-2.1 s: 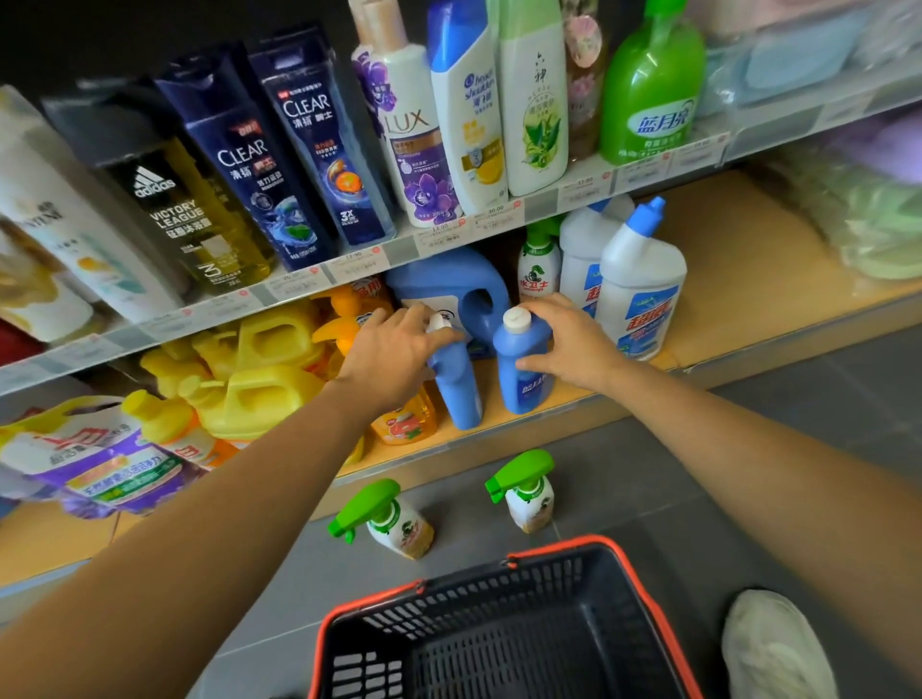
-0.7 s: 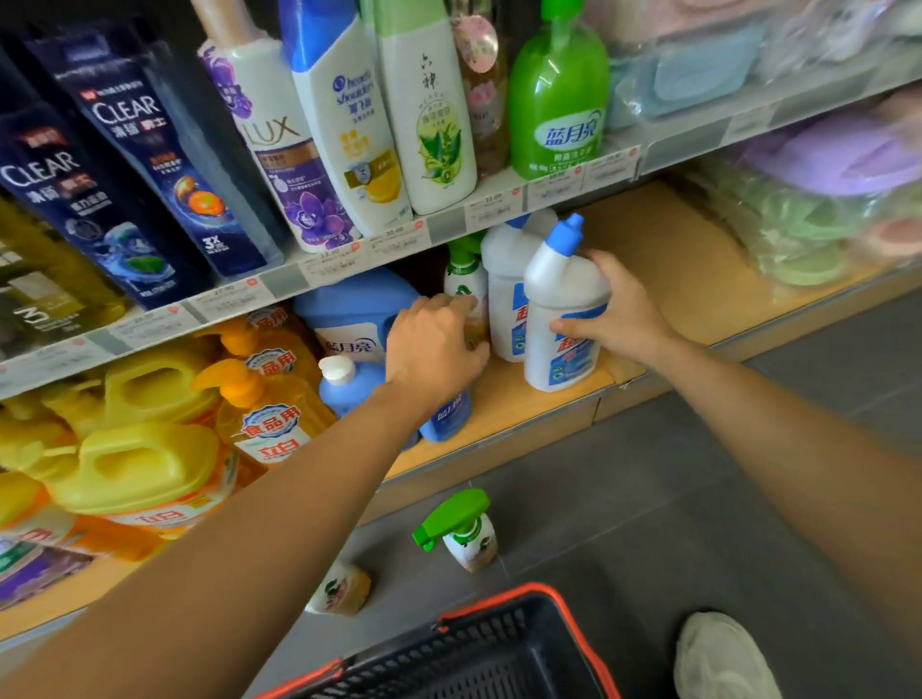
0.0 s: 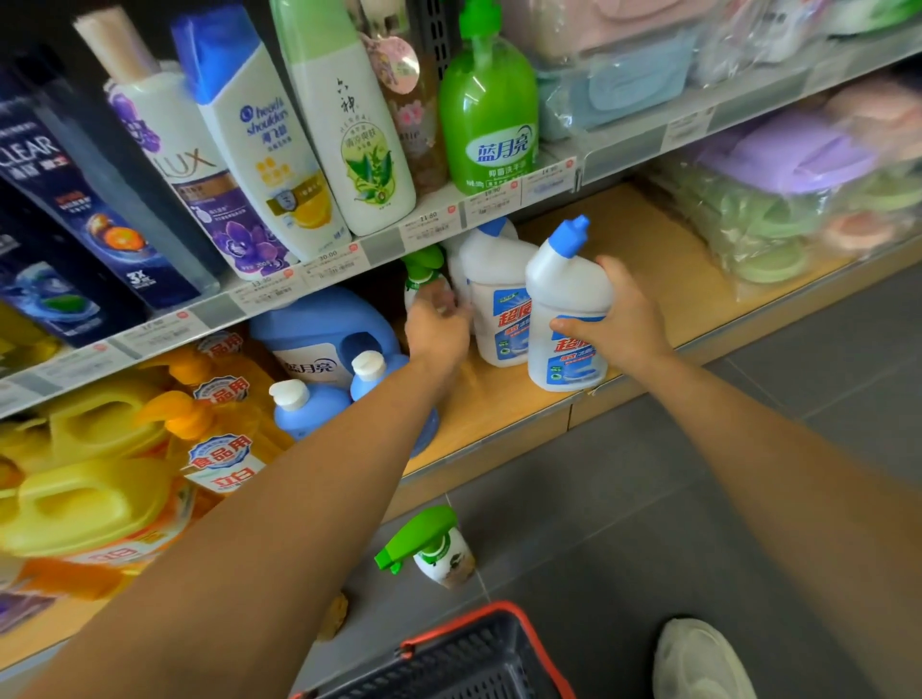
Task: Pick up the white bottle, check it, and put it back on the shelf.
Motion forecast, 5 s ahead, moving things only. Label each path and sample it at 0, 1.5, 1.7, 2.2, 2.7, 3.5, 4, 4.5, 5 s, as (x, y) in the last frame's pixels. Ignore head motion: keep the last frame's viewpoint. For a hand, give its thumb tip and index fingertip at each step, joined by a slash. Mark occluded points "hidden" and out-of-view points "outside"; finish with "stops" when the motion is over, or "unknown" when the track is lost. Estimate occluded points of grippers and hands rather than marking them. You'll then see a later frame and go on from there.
white and orange spray bottle with green trigger: (428, 285) (343, 485) (269, 554) (243, 675) outside (279, 660) outside outside outside
white toilet cleaner bottle with blue cap: (568, 314) (503, 380) stops
left hand: (466, 308)/(439, 283) (304, 362)/(252, 360) (191, 406)/(117, 409) outside/(82, 478) (158, 648)/(196, 587) (153, 571)/(201, 570) (122, 677)/(154, 577) (90, 671)/(112, 555) outside/(85, 592)
right hand: (551, 323)/(586, 266) (381, 527)/(371, 417) (216, 640)/(300, 432) (292, 696)/(268, 546) (244, 667)/(239, 561) (282, 623)/(256, 547) (286, 594)/(237, 519) (287, 560)/(246, 476) (264, 582)/(224, 474)

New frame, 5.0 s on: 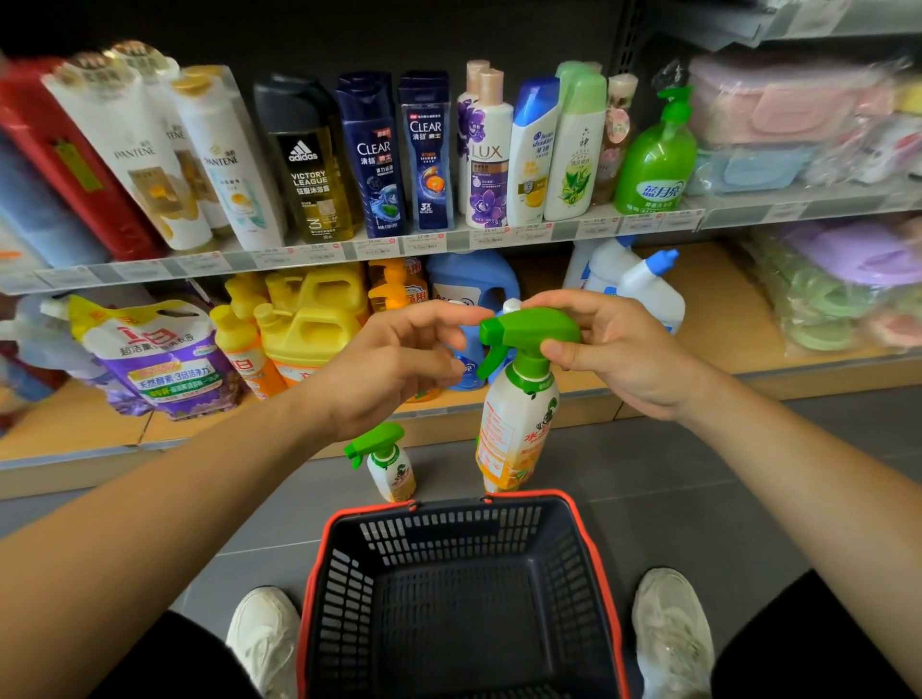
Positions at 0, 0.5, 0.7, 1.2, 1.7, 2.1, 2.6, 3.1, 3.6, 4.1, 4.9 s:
white and orange spray bottle with green trigger: (517, 409) (520, 405) (508, 400) (512, 394) (522, 402) (520, 401) (514, 391) (462, 320) (509, 390) (497, 389) (460, 363)
left hand: (458, 379)/(489, 323) (499, 428)/(498, 370) (512, 446)/(502, 381) (531, 430)/(496, 379) (533, 431)/(514, 389) (552, 435)/(504, 387) (514, 407)/(509, 379) (458, 324)/(470, 317) (483, 394)/(470, 345) (495, 436)/(492, 351) (480, 405)/(465, 323)
right hand: (546, 348)/(527, 304) (549, 326)/(535, 290) (548, 310)/(535, 280) (519, 321)/(523, 317) (526, 308)/(507, 310) (515, 315)/(508, 323) (540, 299)/(506, 307) (497, 413)/(496, 359) (527, 373)/(539, 311) (513, 351)/(511, 315) (509, 416)/(493, 345)

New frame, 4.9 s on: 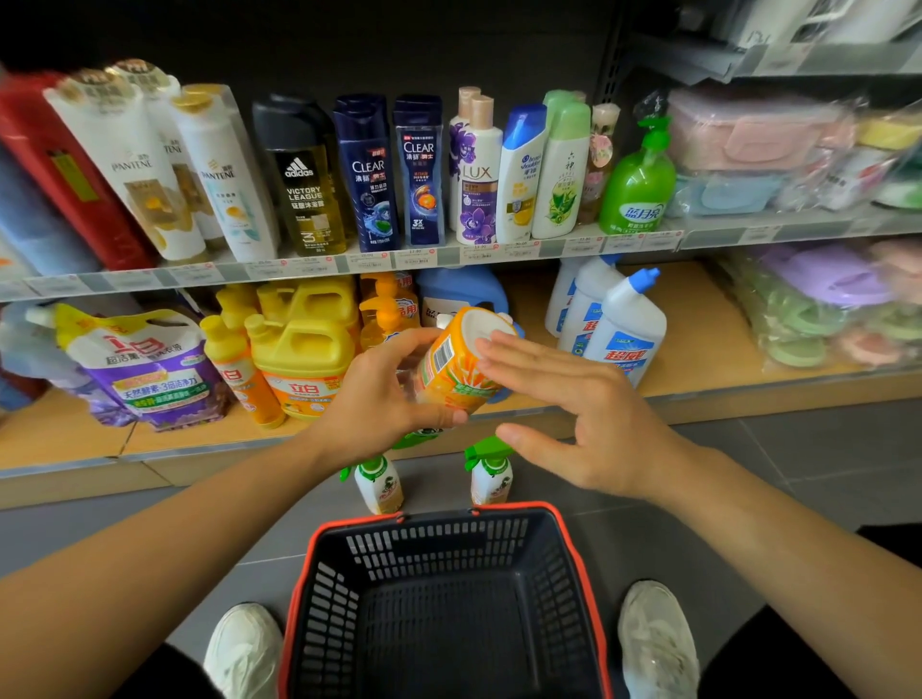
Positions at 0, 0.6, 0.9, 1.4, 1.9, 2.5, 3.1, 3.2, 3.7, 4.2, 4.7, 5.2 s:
white and orange spray bottle with green trigger: (449, 375) (463, 378) (463, 373) (548, 384) (578, 448) (545, 477) stops
white toilet cleaner bottle with blue cap: (625, 330) (625, 330) (625, 330) (625, 330) (625, 330) (625, 330) (630, 224) (640, 210) (592, 288) (558, 324) (578, 289) (601, 294)
left hand: (468, 415)/(455, 335) (466, 360)/(457, 336) (453, 341)/(462, 343) (487, 372)/(508, 390) (492, 438)/(491, 431) (479, 466)/(496, 441) (511, 425)/(512, 418) (525, 404)/(528, 397) (553, 382)/(545, 332) (536, 389)/(518, 351) (542, 364)/(524, 311) (560, 363)/(553, 323)
right hand: (496, 426)/(481, 357) (518, 473)/(510, 430) (531, 443)/(522, 417) (586, 351)/(570, 357) (567, 403)/(574, 421) (573, 455)/(570, 459) (623, 288)/(646, 265) (624, 290)/(631, 281) (584, 261)/(582, 257) (564, 237)/(579, 271) (601, 217)/(620, 254) (627, 190)/(613, 229)

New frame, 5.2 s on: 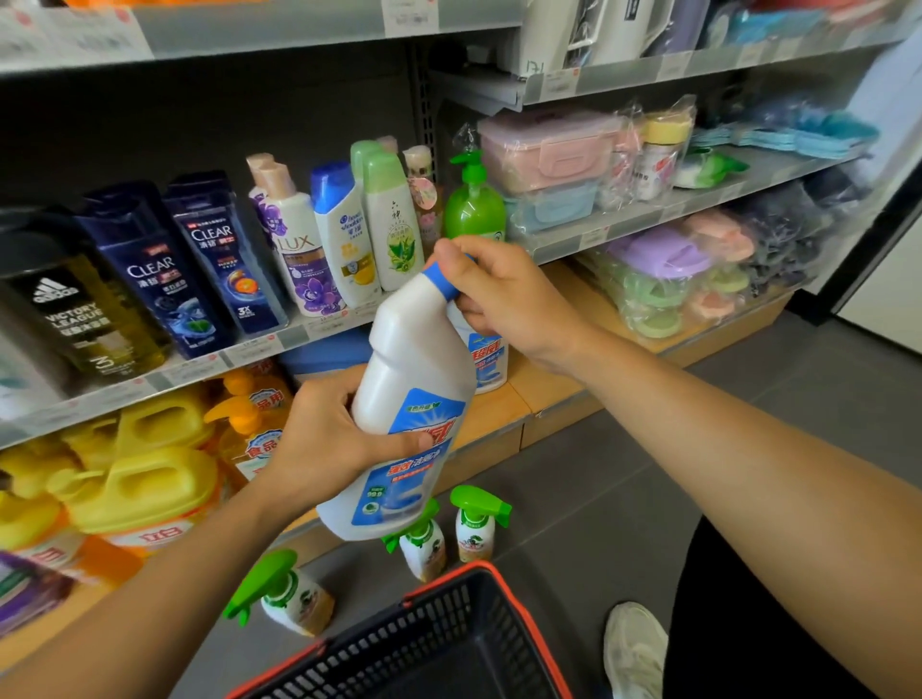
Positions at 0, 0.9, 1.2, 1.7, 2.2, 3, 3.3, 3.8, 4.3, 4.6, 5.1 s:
white toilet cleaner bottle with blue cap: (405, 411) (232, 472) (197, 456) (277, 558) (254, 557) (286, 502) (288, 494) (276, 484) (284, 440) (340, 404) (531, 422)
left hand: (430, 439)/(414, 394) (312, 464)/(303, 413) (253, 454)/(255, 417) (254, 533)/(241, 509) (315, 583)/(288, 505) (308, 537)/(280, 463) (305, 541)/(279, 467) (294, 514)/(272, 461) (280, 455)/(281, 417) (338, 437)/(347, 419) (409, 483)/(413, 466)
right hand: (440, 245)/(445, 282) (384, 507)/(360, 451) (337, 532)/(330, 465) (335, 508)/(320, 436) (283, 527)/(251, 421) (330, 419)/(324, 384) (360, 399)/(335, 391) (369, 424)/(346, 389) (374, 548)/(360, 500) (446, 458)/(433, 434) (550, 380)/(547, 361)

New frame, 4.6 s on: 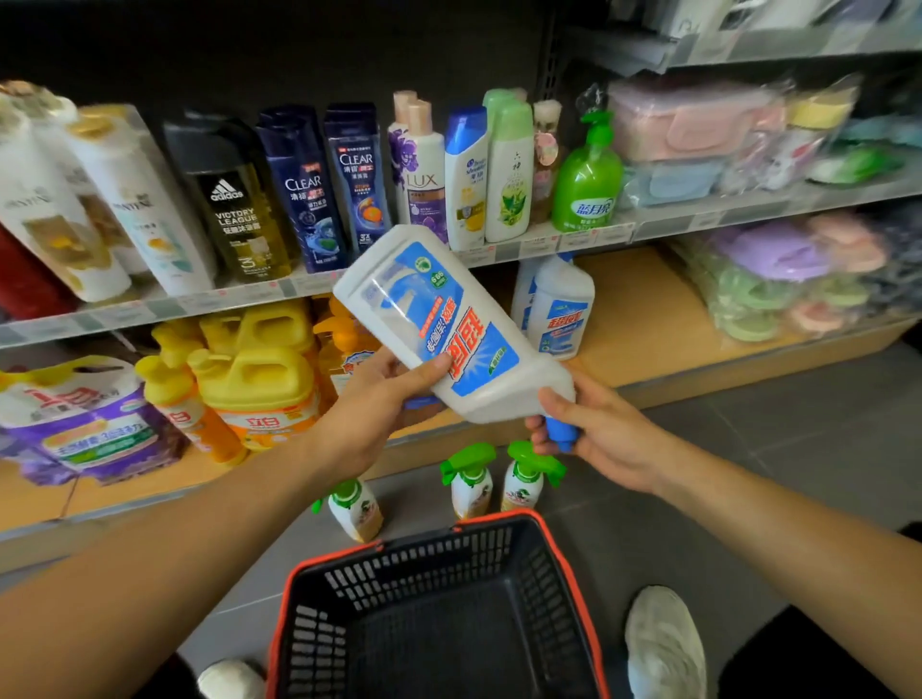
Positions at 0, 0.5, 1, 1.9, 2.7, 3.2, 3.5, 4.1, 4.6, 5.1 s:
white toilet cleaner bottle with blue cap: (452, 329) (628, 383) (594, 451) (580, 483) stops
white toilet cleaner bottle with blue cap: (559, 307) (559, 307) (559, 307) (557, 306) (549, 332) (451, 376) (457, 396) (466, 461) (475, 457) (445, 406)
left hand: (445, 357)/(448, 347) (488, 418)/(494, 404) (482, 379)/(477, 327) (471, 335)/(474, 324) (510, 367)/(490, 304) (470, 430)/(437, 350) (436, 457)/(419, 379) (475, 511)/(461, 427) (484, 504)/(473, 426) (463, 441)/(442, 388)
right hand: (538, 396)/(523, 376) (644, 347)/(643, 330) (584, 438)/(581, 413) (558, 320)/(583, 273) (559, 342)/(550, 303) (515, 358)/(499, 322) (519, 347)/(514, 346) (526, 334)/(514, 344) (536, 342)/(524, 332) (501, 390)/(483, 387)

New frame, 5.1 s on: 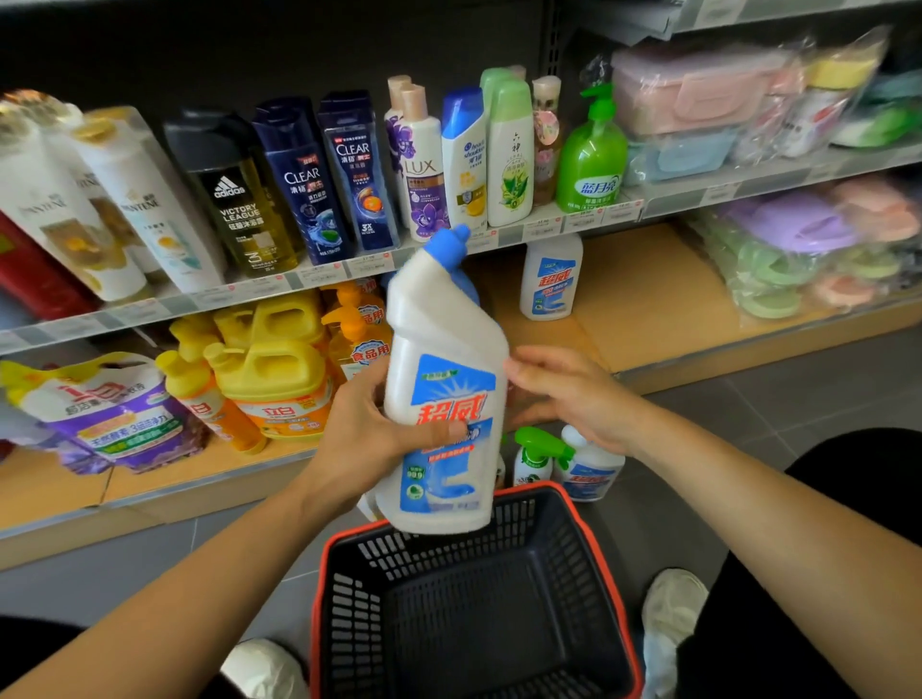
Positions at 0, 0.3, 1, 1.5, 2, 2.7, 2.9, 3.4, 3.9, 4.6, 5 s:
white toilet cleaner bottle with blue cap: (442, 392) (407, 356) (425, 374) (453, 435) (425, 397) (458, 414) (433, 404) (424, 407) (404, 372) (521, 360) (594, 365)
left hand: (462, 426)/(442, 374) (426, 393)/(407, 348) (419, 404)/(400, 415) (449, 480)/(444, 397) (434, 436)/(405, 372) (448, 461)/(429, 382) (446, 439)/(419, 375) (431, 424)/(410, 370) (387, 372)/(385, 341) (485, 412)/(486, 390) (493, 468)/(499, 424)
right hand: (499, 375)/(483, 372) (457, 475)/(448, 419) (490, 406)/(495, 355) (471, 460)/(462, 396) (473, 410)/(462, 347) (498, 368)/(486, 346) (489, 381)/(468, 344) (507, 369)/(508, 349) (454, 474)/(447, 424) (584, 394)/(586, 369) (617, 355)/(621, 326)

